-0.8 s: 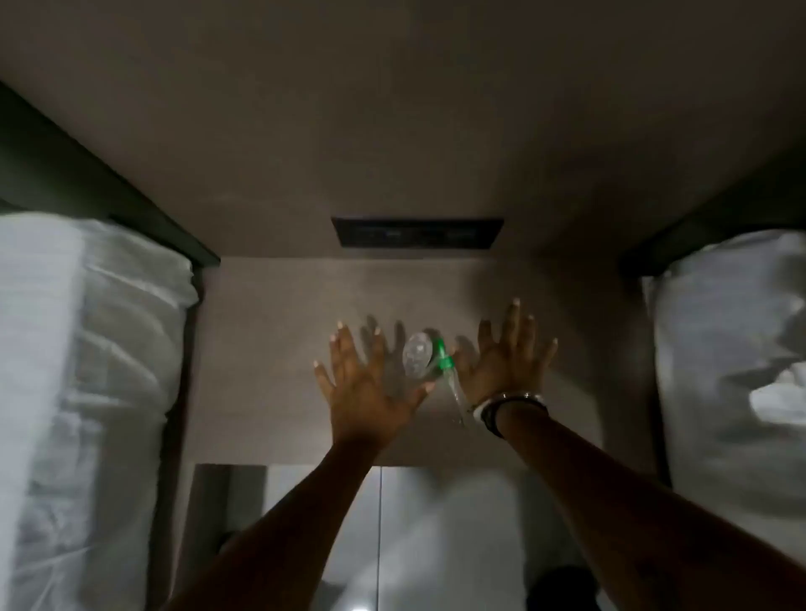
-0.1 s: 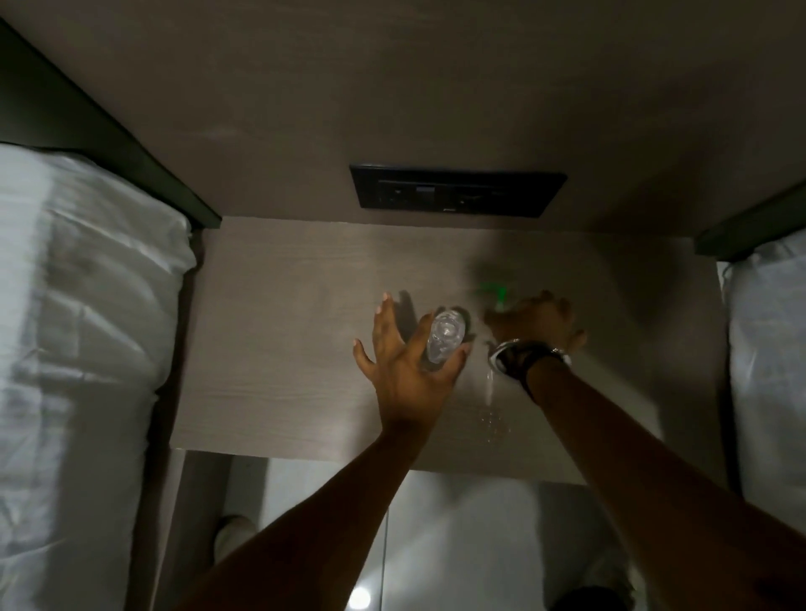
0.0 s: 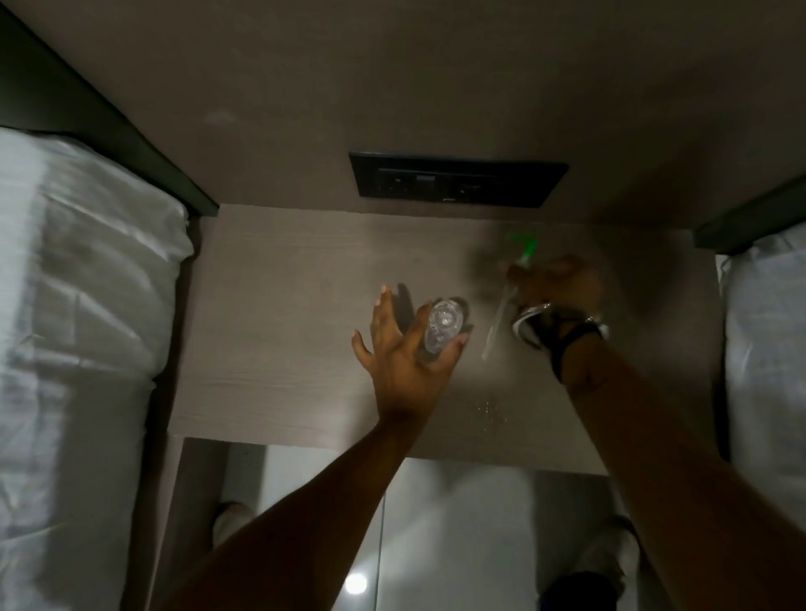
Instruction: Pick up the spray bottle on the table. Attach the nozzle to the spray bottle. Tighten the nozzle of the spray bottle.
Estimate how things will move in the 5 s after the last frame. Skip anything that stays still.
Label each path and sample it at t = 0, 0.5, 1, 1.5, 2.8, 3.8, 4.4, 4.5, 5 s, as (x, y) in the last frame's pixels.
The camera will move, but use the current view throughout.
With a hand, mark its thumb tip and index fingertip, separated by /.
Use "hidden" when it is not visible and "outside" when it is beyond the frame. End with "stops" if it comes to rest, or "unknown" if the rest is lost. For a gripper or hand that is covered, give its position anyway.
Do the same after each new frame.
green pump nozzle with tube: (526, 253) (506, 228) (445, 318) (443, 310) (453, 305) (445, 304) (451, 303) stops
left hand: (465, 334)/(434, 301) (460, 341)/(432, 307) (453, 335)/(436, 313) stops
right hand: (502, 261)/(526, 272) (479, 243)/(492, 239) (443, 331)/(449, 303) (435, 322)/(436, 300) (426, 326)/(469, 280) (428, 326)/(461, 295) (435, 325)/(447, 298) (424, 328)/(458, 289) (418, 317)/(439, 288)

